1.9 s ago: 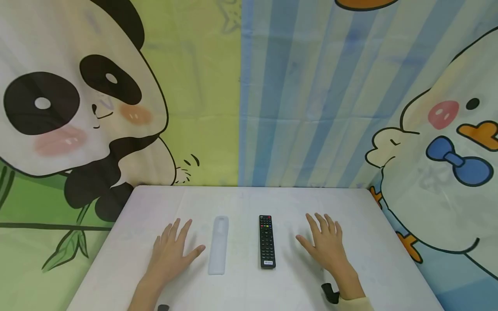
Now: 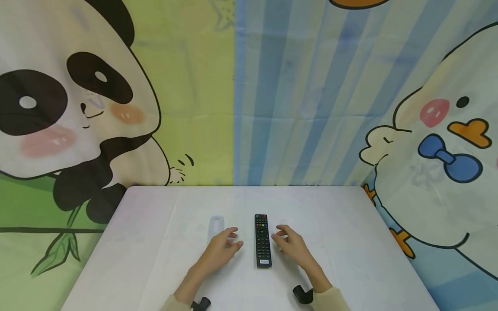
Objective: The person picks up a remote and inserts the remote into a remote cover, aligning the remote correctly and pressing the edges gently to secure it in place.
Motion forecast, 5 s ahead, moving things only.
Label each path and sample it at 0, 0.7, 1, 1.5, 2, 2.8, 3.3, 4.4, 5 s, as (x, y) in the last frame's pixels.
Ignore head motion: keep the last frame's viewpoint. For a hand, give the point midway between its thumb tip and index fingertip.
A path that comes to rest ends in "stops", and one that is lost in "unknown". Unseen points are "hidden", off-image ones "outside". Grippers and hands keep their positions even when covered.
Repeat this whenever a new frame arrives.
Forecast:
black remote control: (263, 241) (263, 240) (263, 241) (260, 241) (258, 236) (256, 235) (255, 235) (256, 230) (253, 234)
left hand: (238, 236) (253, 236) (255, 239) (253, 240) (252, 235) (248, 233) (248, 237) (247, 240) (249, 236)
right hand: (273, 232) (268, 233) (267, 235) (263, 237) (261, 233) (255, 235) stops

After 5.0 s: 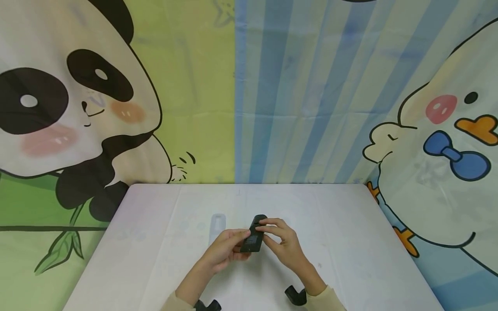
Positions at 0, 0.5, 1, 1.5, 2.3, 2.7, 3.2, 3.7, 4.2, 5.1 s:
black remote control: (254, 233) (255, 234) (255, 234) (257, 236) (255, 238) (255, 235) (248, 226) (237, 206) (230, 200) (225, 205)
translucent silicone remote cover: (215, 235) (215, 235) (215, 235) (215, 235) (215, 235) (215, 235) (215, 235) (215, 235) (215, 235) (206, 244)
left hand: (250, 235) (252, 236) (250, 235) (252, 237) (249, 239) (236, 240) (208, 239) (204, 240) (206, 235) (208, 231)
right hand: (258, 234) (260, 233) (264, 222) (261, 222) (256, 225) (256, 223) (250, 215) (238, 197) (232, 190) (226, 196)

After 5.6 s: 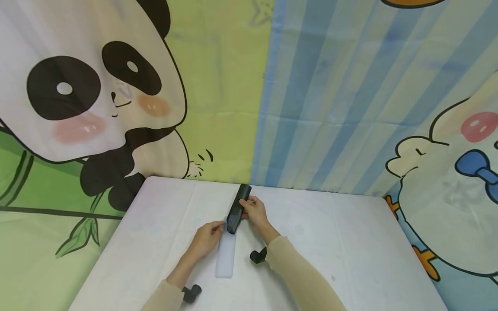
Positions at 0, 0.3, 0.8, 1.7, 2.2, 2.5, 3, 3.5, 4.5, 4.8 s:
black remote control: (238, 209) (238, 210) (238, 210) (237, 211) (247, 215) (251, 212) (256, 211) (259, 210) (262, 209) (263, 210)
translucent silicone remote cover: (226, 250) (225, 254) (225, 256) (230, 260) (246, 265) (255, 266) (272, 268) (268, 261) (272, 261) (274, 265)
left hand: (221, 228) (221, 228) (221, 227) (229, 228) (240, 233) (245, 232) (254, 232) (258, 232) stops
right hand: (239, 200) (239, 202) (239, 201) (238, 200) (247, 202) (260, 212) (269, 244) (268, 242) (270, 246) (271, 245)

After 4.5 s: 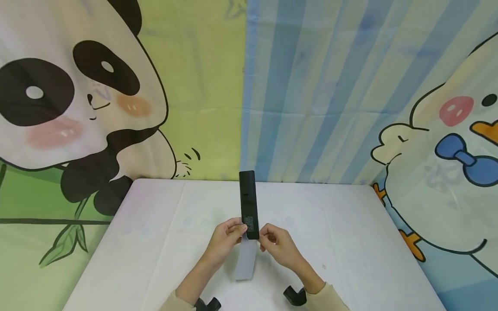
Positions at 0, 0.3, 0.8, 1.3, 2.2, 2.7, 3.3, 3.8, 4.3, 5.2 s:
black remote control: (249, 205) (250, 205) (256, 207) (258, 210) (259, 221) (257, 221) (257, 224) (246, 213) stops
translucent silicone remote cover: (247, 257) (249, 261) (250, 266) (252, 271) (255, 278) (250, 275) (250, 277) (248, 263) (247, 265) (253, 265)
left hand: (245, 226) (245, 225) (246, 228) (249, 231) (248, 236) (248, 231) (252, 230) (242, 218) stops
right hand: (257, 241) (259, 240) (258, 240) (262, 217) (262, 199) (261, 199) (262, 202) (258, 232) (256, 241) (256, 229)

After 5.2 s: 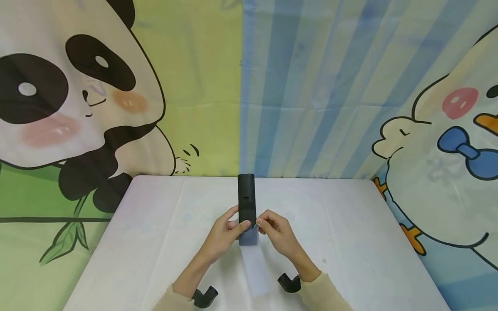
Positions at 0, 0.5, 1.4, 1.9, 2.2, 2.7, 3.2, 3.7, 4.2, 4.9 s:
black remote control: (247, 210) (249, 212) (260, 220) (259, 221) (257, 224) (256, 227) (258, 227) (259, 226) (261, 227) (246, 221)
left hand: (243, 214) (246, 218) (247, 231) (248, 226) (247, 226) (247, 225) (247, 227) (247, 232) (248, 229) (237, 209)
right hand: (256, 226) (254, 214) (264, 194) (262, 196) (261, 198) (260, 201) (260, 202) (259, 200) (257, 201) (256, 223)

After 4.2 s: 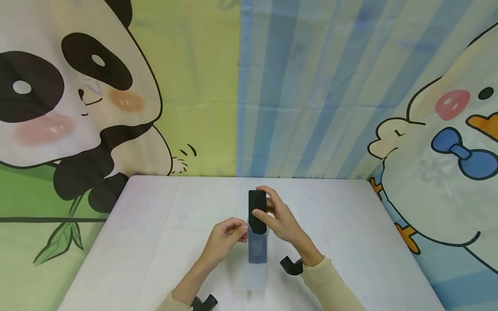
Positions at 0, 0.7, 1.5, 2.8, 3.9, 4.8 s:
black remote control: (258, 226) (243, 221) (238, 231) (243, 225) (251, 231) (250, 231)
translucent silicone remote cover: (258, 259) (248, 257) (237, 269) (246, 258) (253, 263) (248, 258)
left hand: (245, 229) (234, 209) (234, 210) (234, 207) (238, 232) (241, 219)
right hand: (254, 201) (253, 222) (249, 245) (251, 215) (246, 202) (251, 205)

